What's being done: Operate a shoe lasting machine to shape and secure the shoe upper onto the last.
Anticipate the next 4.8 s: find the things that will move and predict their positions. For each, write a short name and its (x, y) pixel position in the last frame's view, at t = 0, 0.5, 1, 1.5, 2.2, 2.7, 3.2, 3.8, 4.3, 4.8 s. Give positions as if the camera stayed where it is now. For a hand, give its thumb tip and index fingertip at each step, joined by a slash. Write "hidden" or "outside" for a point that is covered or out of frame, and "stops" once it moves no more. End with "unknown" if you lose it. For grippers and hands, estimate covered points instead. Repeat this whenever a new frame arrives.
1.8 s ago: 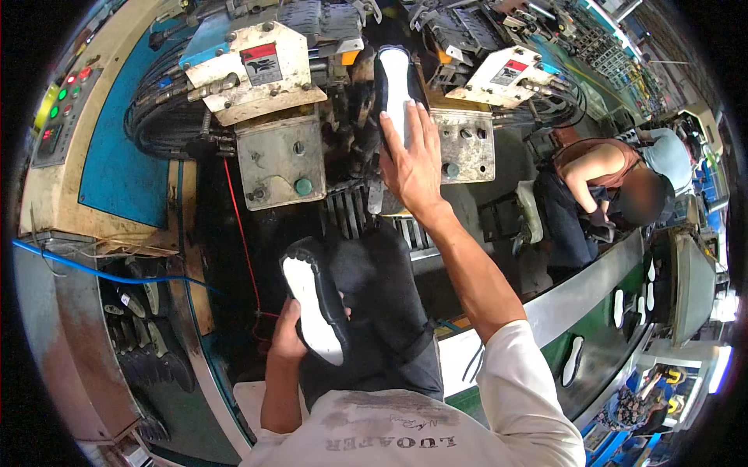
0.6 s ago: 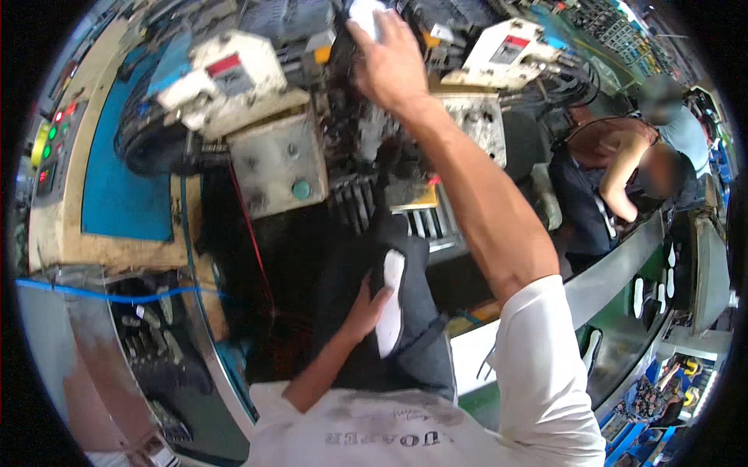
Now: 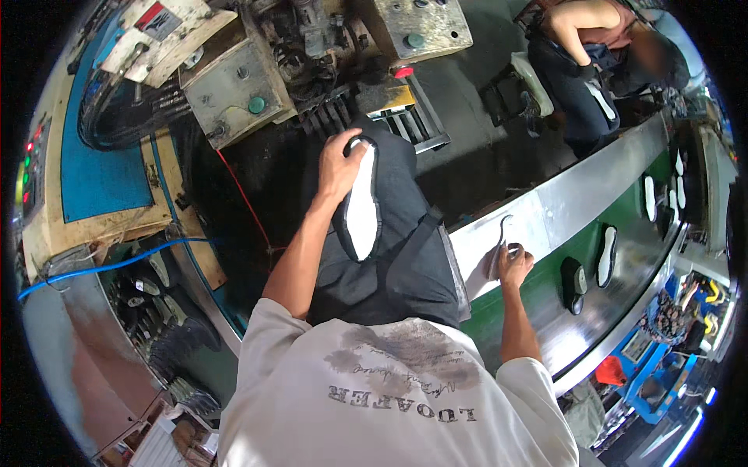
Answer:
black shoe on last with white insole: (360, 198) (360, 199) (354, 194) (343, 189) (356, 188) (362, 189) (348, 185) (243, 279) (193, 402) (192, 408)
metal lasting pliers: (501, 243) (504, 238) (417, 173) (378, 157) (384, 160) (392, 133) (379, 156) (511, 248) hidden hidden
left hand: (364, 145)/(358, 132) (352, 142)/(353, 134) (377, 163)/(364, 137) (372, 166)/(361, 137) (365, 155)/(365, 139) (360, 153)/(362, 142) (378, 227)/(344, 194) (308, 232)/(302, 210) (240, 360)/(214, 364) (224, 378)/(204, 367)
right hand: (505, 251)/(516, 250) (496, 251)/(511, 245) (429, 189)/(436, 203) (400, 177)/(412, 187) (404, 185)/(414, 185) (398, 161)/(413, 166) (414, 180)/(415, 165) (510, 248)/(524, 243) (487, 174)/(488, 162) (468, 158)/(474, 139)

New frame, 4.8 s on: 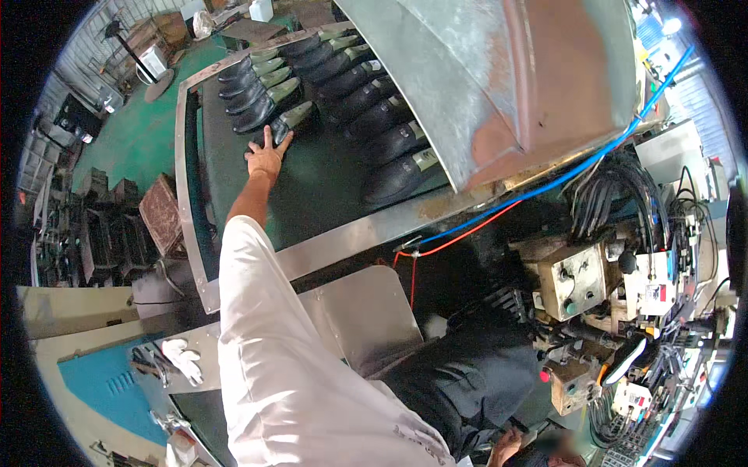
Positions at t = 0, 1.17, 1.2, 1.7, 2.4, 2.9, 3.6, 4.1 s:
black shoe on last with white insole: (282, 127) hidden hidden hidden hidden hidden (323, 158) (323, 158)
black shoe on last with white insole: outside outside outside outside outside (524, 425) (508, 421) (524, 408)
left hand: (269, 158)/(290, 132) (433, 274)/(443, 277) (457, 285)/(465, 289) (500, 355)/(502, 359) (514, 412)/(518, 415) (540, 411)/(542, 407) (525, 404)/(532, 395) (530, 376)/(533, 370)
right hand: (507, 430)/(514, 429) outside outside outside outside (509, 425)/(503, 407) (516, 410)/(518, 404) (462, 423)/(491, 407)

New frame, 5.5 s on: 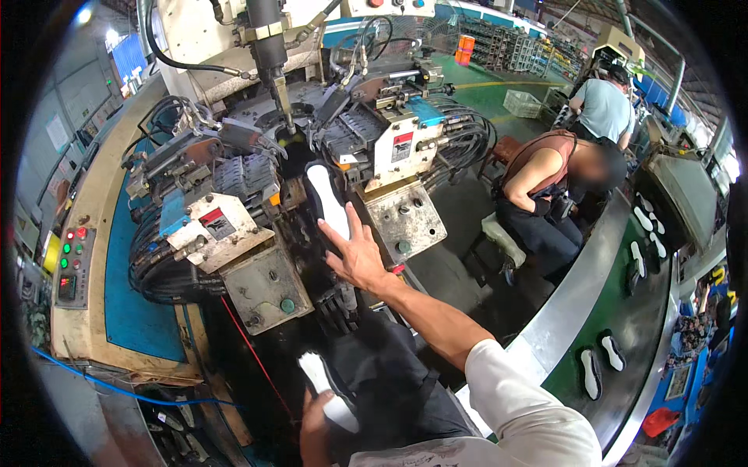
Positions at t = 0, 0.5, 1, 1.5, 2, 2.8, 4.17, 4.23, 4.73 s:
black shoe on last with white insole: (328, 392) (350, 390) (346, 380) (343, 367) (326, 395) outside outside stops
black shoe on last with white insole: (328, 203) (323, 208) (304, 160) (308, 174) (313, 190) stops
left hand: (328, 393)/(322, 378) (350, 389)/(340, 370) (355, 389)/(336, 374) (361, 382)/(337, 365) (355, 397)/(325, 373) outside (318, 413)/(310, 400) (344, 384)/(339, 370) (364, 368)/(362, 355)
right hand: (332, 257)/(320, 222) (333, 258)/(322, 228) (307, 195)/(299, 168) (303, 176)/(293, 151) (314, 355)/(321, 345) (331, 373)/(331, 364) (507, 251)/(508, 244) (528, 256)/(528, 247) (528, 441)/(544, 434)

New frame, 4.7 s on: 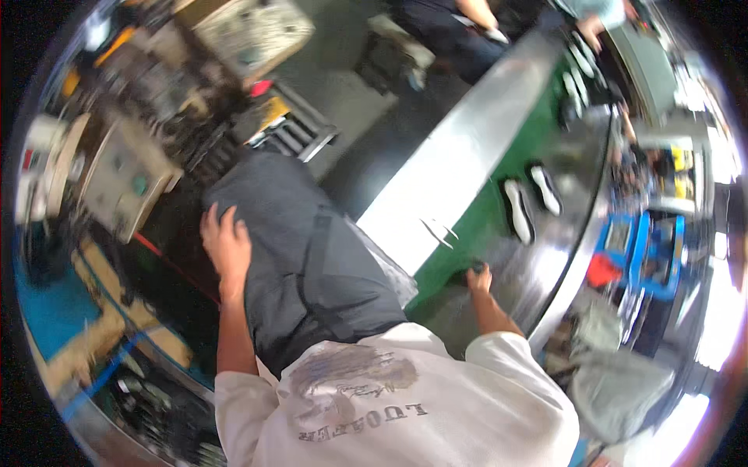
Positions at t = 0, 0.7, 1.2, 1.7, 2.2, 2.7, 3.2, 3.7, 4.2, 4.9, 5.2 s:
black shoe on last with white insole: (100, 58) (100, 58) (100, 58) (100, 58) (100, 58) (100, 58) (130, 69) (158, 250) (195, 248) stops
black shoe on last with white insole: (519, 210) (513, 208) (378, 217) (193, 301) (207, 281) (211, 258) (170, 86) (104, 74) (121, 73) (121, 73) (106, 73)
left hand: (238, 224)/(231, 208) (240, 215)/(236, 197) (326, 174)/(323, 150) (225, 297)/(186, 243) (207, 273)/(186, 245) (191, 238)/(192, 234) (124, 59)/(141, 58) (178, 248)/(170, 228) (211, 253)/(197, 243) (211, 248)/(194, 239) (211, 243)/(194, 236)
right hand: (471, 269)/(487, 260) (500, 214)/(520, 213) (394, 234)/(395, 203) (291, 265)/(250, 223) (277, 274)/(238, 227) (289, 276)/(247, 276) (251, 150)/(213, 112) (147, 106)/(116, 84) (218, 163)/(226, 154) (205, 145)/(198, 132) (136, 122)/(113, 96)

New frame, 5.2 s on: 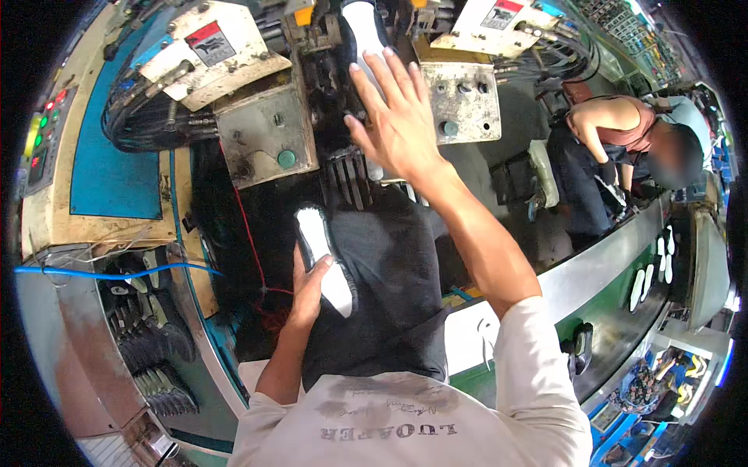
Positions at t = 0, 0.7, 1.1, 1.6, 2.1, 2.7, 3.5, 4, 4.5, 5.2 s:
black shoe on last with white insole: (325, 260) (321, 256) (327, 253) (332, 266) (309, 318) (245, 362) (182, 379) (181, 375) (184, 382) (184, 382)
black shoe on last with white insole: (367, 47) outside hidden hidden hidden hidden hidden hidden hidden hidden
left hand: (328, 259)/(310, 236) (328, 261)/(301, 238) (337, 262)/(307, 237) (345, 269)/(310, 240) (329, 310)/(300, 269) (251, 356)/(236, 341) (206, 394)/(189, 371) (202, 381)/(188, 365) (195, 334)/(188, 339) (353, 263)/(339, 240)
right hand: (357, 122)/(357, 76) (354, 22)/outside outside (310, 185)/(326, 162) (293, 259)/(290, 238) (341, 252)/(336, 235) (389, 234)/(386, 224) (382, 229)/(381, 220) (390, 224)/(388, 216) (387, 222)/(388, 200)

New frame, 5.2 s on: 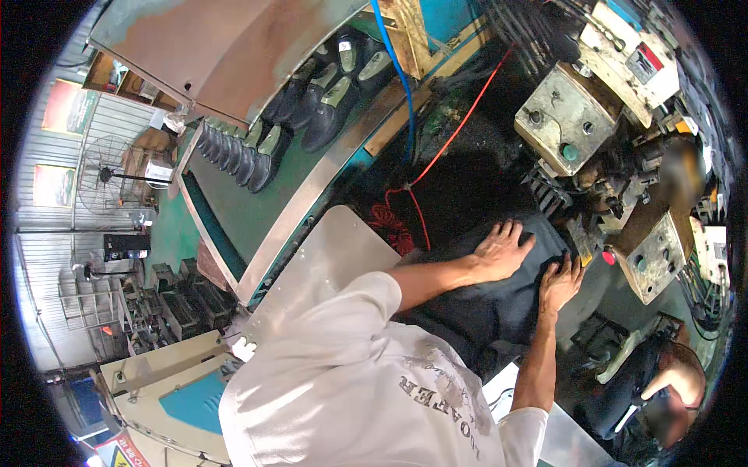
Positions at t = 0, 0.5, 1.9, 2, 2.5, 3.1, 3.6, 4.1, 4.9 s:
black shoe on last with white insole: hidden (685, 166) (291, 166) (279, 161) (290, 158) (284, 164) hidden hidden hidden
left hand: (521, 258)/(533, 235) (571, 172)/(571, 164) (305, 184)/(282, 158) (294, 185)/(274, 160) (293, 182)/(271, 163) (330, 182)/(324, 169) (539, 266)/(536, 259) (524, 248)/(539, 244) (524, 245)/(541, 244)
right hand: (556, 263)/(571, 253) (549, 259)/(561, 254) (561, 265)/(572, 256) (562, 268)/(573, 260) (563, 271)/(574, 262) (566, 266)/(577, 258) (564, 426)/(569, 421) (402, 448)/(399, 457) (431, 447)/(440, 466)

